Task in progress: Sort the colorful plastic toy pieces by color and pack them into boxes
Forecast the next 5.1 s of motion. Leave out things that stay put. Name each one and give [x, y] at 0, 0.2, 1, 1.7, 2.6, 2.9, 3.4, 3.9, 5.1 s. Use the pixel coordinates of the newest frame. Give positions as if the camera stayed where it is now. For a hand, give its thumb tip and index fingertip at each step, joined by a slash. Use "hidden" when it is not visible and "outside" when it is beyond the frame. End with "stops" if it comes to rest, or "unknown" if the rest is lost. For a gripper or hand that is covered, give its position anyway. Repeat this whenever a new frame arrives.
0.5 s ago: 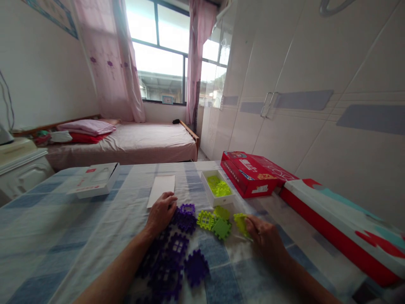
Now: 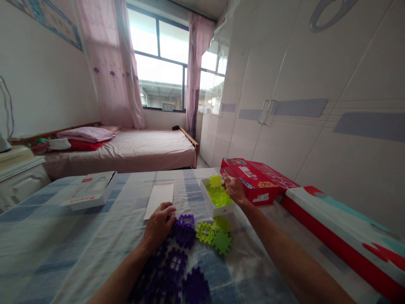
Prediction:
white lid with teal and red print: [159, 200] [159, 200] [159, 200] [159, 200] [159, 200] [159, 200] [159, 200] [164, 199] [192, 177]
lime green toy pieces: [216, 182] [220, 198] [220, 198] [220, 198] hidden hidden hidden hidden hidden
bunch of green toy pieces: [215, 235] [215, 235] [212, 233] [204, 236] [216, 194] stops
left hand: [174, 213]/[178, 211] [174, 213]/[179, 211] [174, 213]/[179, 211] [174, 213]/[178, 211] [174, 213]/[179, 211] [169, 203]/[174, 203] [150, 210]/[150, 203] [158, 210]/[156, 206] [189, 202]/[190, 203]
right hand: [227, 175]/[225, 185] [225, 185]/[225, 190] [218, 249]/[215, 221] [209, 246]/[199, 228] [216, 194]/[218, 188] [226, 200]/[223, 198] [228, 200]/[225, 197] [220, 202]/[217, 194] [202, 189]/[199, 184]

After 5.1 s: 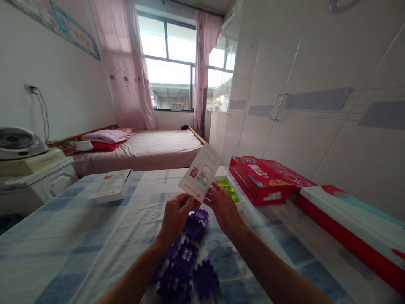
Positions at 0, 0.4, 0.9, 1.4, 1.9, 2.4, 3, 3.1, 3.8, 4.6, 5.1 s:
white box base for green pieces: [227, 192] [227, 192] [228, 199] [234, 204] [316, 240] [316, 236] [323, 241] [327, 243] [318, 240] stops
white lid with teal and red print: [200, 173] [233, 182] [230, 189] [237, 194] [325, 231] [323, 228] [326, 232] [331, 233] [322, 229] stops
white box base for purple pieces: [112, 191] [112, 191] [112, 191] [112, 191] [112, 191] [112, 191] [112, 191] [112, 191] [112, 191] [126, 187] [231, 213]
white lid with red logo: [111, 183] [111, 183] [111, 183] [111, 183] [111, 183] [111, 183] [111, 183] [111, 183] [111, 183] [121, 182] [228, 203]
left hand: [198, 197]/[199, 199] [213, 195]/[213, 194] unknown
right hand: [211, 186]/[208, 181] [241, 186]/[235, 181] [239, 191]/[231, 188] [247, 197]/[240, 193] [337, 234]/[317, 222] [309, 231]/[320, 215] [319, 241]/[315, 218] [322, 242]/[318, 219] unknown

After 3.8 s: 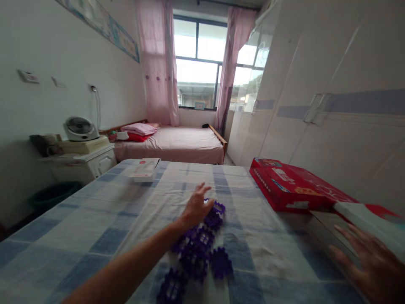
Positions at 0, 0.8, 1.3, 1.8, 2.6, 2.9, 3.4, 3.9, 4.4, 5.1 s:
white box base for purple pieces: [146, 174] [156, 172] [251, 209] [255, 215] [252, 215] stops
white lid with red logo: [145, 167] [153, 167] [249, 199] [188, 181] [186, 187] stops
purple toy pieces: [212, 209] [212, 209] [212, 209] [212, 209] [201, 211] [202, 211] [253, 193] [249, 217] stops
purple toy pieces: [216, 215] [216, 215] [216, 215] [216, 215] [216, 215] [216, 215] [216, 215] [215, 221] [216, 223] [199, 218]
left hand: [211, 199]/[212, 188] [158, 172]/[147, 168] [244, 221]/[237, 190] [194, 189]/[182, 179] [189, 200]/[186, 191] [196, 204]/[198, 195] [188, 206]/[198, 208] [190, 205]/[197, 212] [190, 202]/[197, 205] [190, 201]/[196, 204]

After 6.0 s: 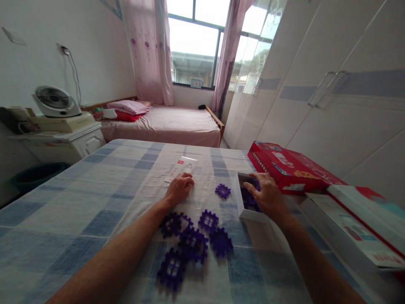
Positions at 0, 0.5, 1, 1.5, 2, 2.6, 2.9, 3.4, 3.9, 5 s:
purple window toy piece: [223, 192] [220, 190] [212, 213] [245, 187] [250, 194] [247, 190] [247, 189] [258, 175] [249, 191] hidden
purple window toy piece: [208, 221] [208, 221] [208, 221] [246, 189] [251, 199] hidden hidden hidden hidden hidden
solid purple toy piece: [221, 241] [221, 241] [221, 241] [221, 241] [221, 241] [221, 241] [221, 241] [221, 241] [221, 240] [231, 220]
stack of purple toy pieces: [193, 244] [193, 244] [193, 244] [193, 244] [193, 244] [193, 244] [193, 244] [193, 244] [193, 244] [225, 218]
right hand: [246, 182]/[248, 175] [219, 194]/[222, 188] [212, 218]/[214, 218] [240, 189]/[241, 181] [264, 193]/[259, 187] [253, 194]/[245, 187] [247, 193]/[242, 180] [262, 178]/[258, 171] [223, 254]/[214, 228] [230, 222]/[230, 211]

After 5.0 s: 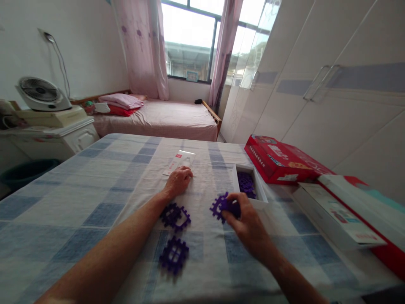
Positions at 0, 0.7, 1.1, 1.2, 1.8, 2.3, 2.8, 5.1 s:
solid purple toy piece: [229, 208] [246, 186] hidden hidden hidden hidden hidden hidden
stack of purple toy pieces: [223, 207] [247, 186] [247, 186] [247, 186] [247, 186] hidden hidden hidden
purple frame toy pieces: [175, 217] [175, 217] [173, 213] [176, 216] [178, 257] [252, 180] [245, 185] [247, 185]
purple window toy piece: [174, 254] [174, 254] [174, 254] [174, 254] [176, 267] [251, 183] [245, 187] [247, 188]
left hand: [188, 176]/[194, 178] [187, 176]/[193, 177] [185, 173]/[191, 175] [185, 173]/[192, 175] [186, 174]/[192, 176] [187, 174]/[192, 177] [187, 174]/[191, 177] [182, 161]/[178, 154]
right hand: [228, 211]/[228, 200] [210, 206]/[203, 196] [174, 228]/[170, 206] [175, 229]/[175, 209] [174, 269]/[174, 256] [255, 176]/[253, 170] [253, 178]/[248, 174] [263, 179]/[258, 175]

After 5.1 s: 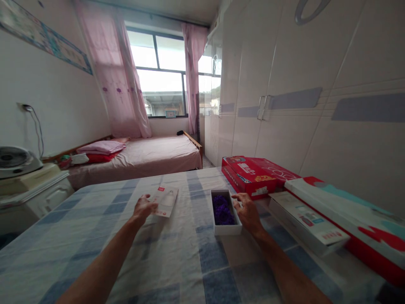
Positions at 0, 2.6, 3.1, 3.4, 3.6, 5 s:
white box base for green pieces: [307, 225] [307, 225] [301, 225] [301, 226] [301, 226] [320, 230]
white lid with teal and red print: [309, 217] [309, 217] [303, 218] [303, 219] [303, 219] [320, 224]
white box base for purple pieces: [225, 213] [276, 229] [278, 231] [278, 231] [278, 231] [283, 233]
white lid with red logo: [162, 201] [276, 220] [279, 223] [279, 223] [279, 223] [284, 226]
right hand: [235, 200]/[231, 197] [284, 249]/[286, 234] [284, 198]/[281, 194] unknown

